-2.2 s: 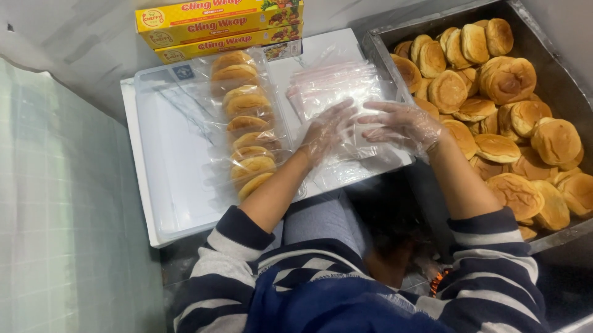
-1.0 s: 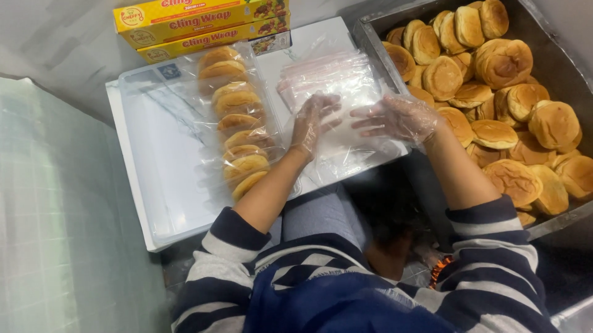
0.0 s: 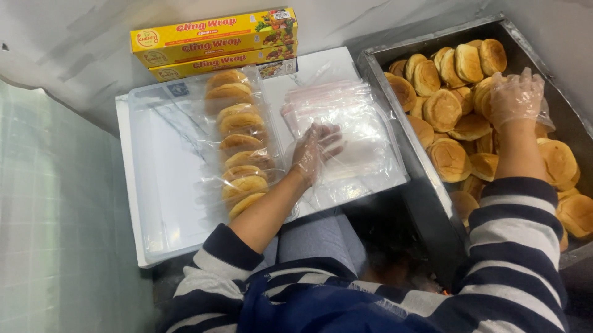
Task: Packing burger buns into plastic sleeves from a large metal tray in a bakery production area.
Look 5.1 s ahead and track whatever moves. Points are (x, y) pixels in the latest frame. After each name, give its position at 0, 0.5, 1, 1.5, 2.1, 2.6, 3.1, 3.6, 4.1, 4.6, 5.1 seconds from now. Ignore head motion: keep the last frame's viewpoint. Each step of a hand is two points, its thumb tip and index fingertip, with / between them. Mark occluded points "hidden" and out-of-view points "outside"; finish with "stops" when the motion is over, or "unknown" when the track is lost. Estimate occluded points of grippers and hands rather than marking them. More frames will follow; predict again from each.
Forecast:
golden burger bun: (500, 98) (511, 111) (449, 87) (379, 136) (347, 153) (330, 129) (350, 146) (346, 151) (339, 146) (351, 148) (341, 145)
clear plastic sleeve: (355, 150) (353, 151) (349, 152) (352, 147) (351, 153) (335, 129) (350, 144) (345, 142) (341, 137) (347, 138) (341, 136)
left hand: (315, 122)/(327, 132) (312, 122)/(326, 132) (305, 121)/(319, 129) (300, 121)/(317, 119) (341, 137)/(342, 132) (320, 113)/(320, 119) (336, 125)/(332, 124) (329, 117)/(331, 111) (306, 111)/(312, 112) (311, 119)/(301, 123) (307, 122)/(308, 120)
right hand: (498, 99)/(501, 81) (516, 106)/(522, 95) (448, 98)/(451, 84) (396, 131)/(386, 121) (378, 138)/(368, 126) (369, 122)/(352, 122) (380, 115)/(379, 119) (378, 116)/(372, 123) (375, 122)/(375, 116) (384, 118)/(392, 117) (376, 123)/(370, 117)

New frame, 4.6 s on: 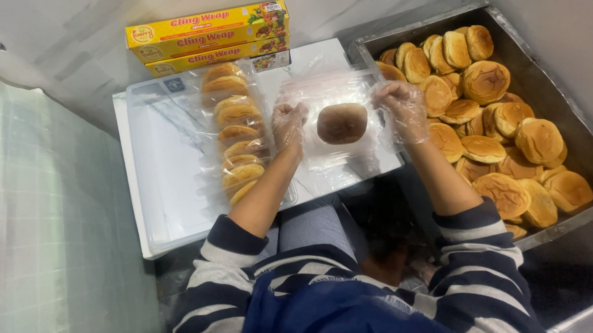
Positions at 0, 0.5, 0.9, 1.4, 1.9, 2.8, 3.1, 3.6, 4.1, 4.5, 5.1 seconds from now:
golden burger bun: (342, 123) (333, 122) (340, 115) (343, 117) (343, 138) (122, 113) (141, 97) (143, 90) (160, 91) stops
clear plastic sleeve: (339, 118) (333, 117) (340, 112) (340, 114) (340, 139) (113, 112) (135, 96) (138, 89) (156, 89) (157, 90) (159, 94)
left hand: (303, 103)/(294, 108) (299, 107)/(301, 105) (311, 112)/(313, 105) (307, 102)/(306, 106) (325, 131)/(326, 131) (122, 115)/(112, 113) (138, 102)/(128, 100) (134, 91)/(122, 94) (157, 92)/(144, 97) (140, 90)/(125, 95) (121, 83)/(125, 80)
right hand: (373, 96)/(380, 94) (365, 102)/(360, 97) (373, 96)/(372, 95) (376, 88)/(372, 94) (366, 105)/(363, 105) (363, 100)/(349, 101) (362, 104)/(350, 103) (357, 107)/(347, 106) (351, 111)/(341, 111) (349, 114)/(339, 115) (348, 115)/(340, 117)

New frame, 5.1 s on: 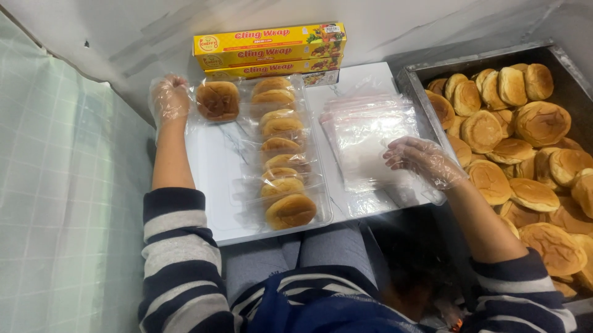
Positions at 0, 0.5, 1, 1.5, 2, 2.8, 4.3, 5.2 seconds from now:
clear plastic sleeve: (373, 151) (373, 151) (373, 151) (373, 151) (373, 151) (373, 153) (430, 108) (390, 149)
left hand: (180, 88)/(184, 86) (174, 86)/(170, 81) (247, 80)/(251, 88) (334, 140)/(334, 135) (336, 146)/(335, 142) (336, 148)/(336, 145) (384, 162)/(383, 159) (358, 143)/(365, 140)
right hand: (398, 147)/(387, 146) (402, 142)/(393, 141) (426, 131)/(426, 134) (395, 170)/(390, 152) (393, 166)/(388, 157) (374, 166)/(378, 167) (462, 96)/(459, 85) (420, 136)/(421, 129)

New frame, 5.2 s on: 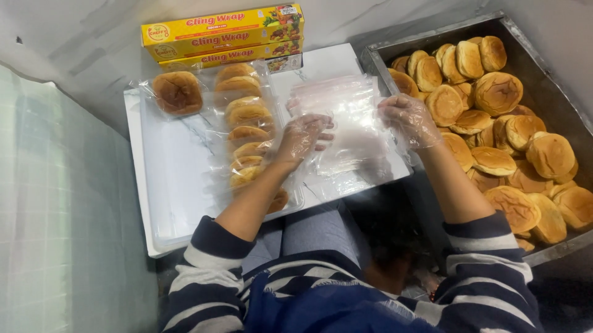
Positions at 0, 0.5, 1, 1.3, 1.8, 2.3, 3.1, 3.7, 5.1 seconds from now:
clear plastic sleeve: (357, 128) (351, 126) (355, 123) (361, 122) (359, 120) (360, 120) (364, 119) (364, 113) (350, 131)
left hand: (323, 123)/(330, 119) (323, 125)/(328, 120) (327, 121)/(331, 117) (332, 131)/(339, 130) (334, 134)/(341, 133) (322, 113)/(332, 106) (344, 142)/(351, 135) (279, 99)/(313, 103) (322, 112)/(332, 105)
right hand: (383, 112)/(383, 105) (372, 119)/(371, 112) (378, 109)/(377, 101) (401, 89)/(376, 108) (392, 106)/(381, 100) (380, 116)/(381, 108) (400, 98)/(393, 101) (399, 106)/(401, 99) (372, 122)/(373, 113)

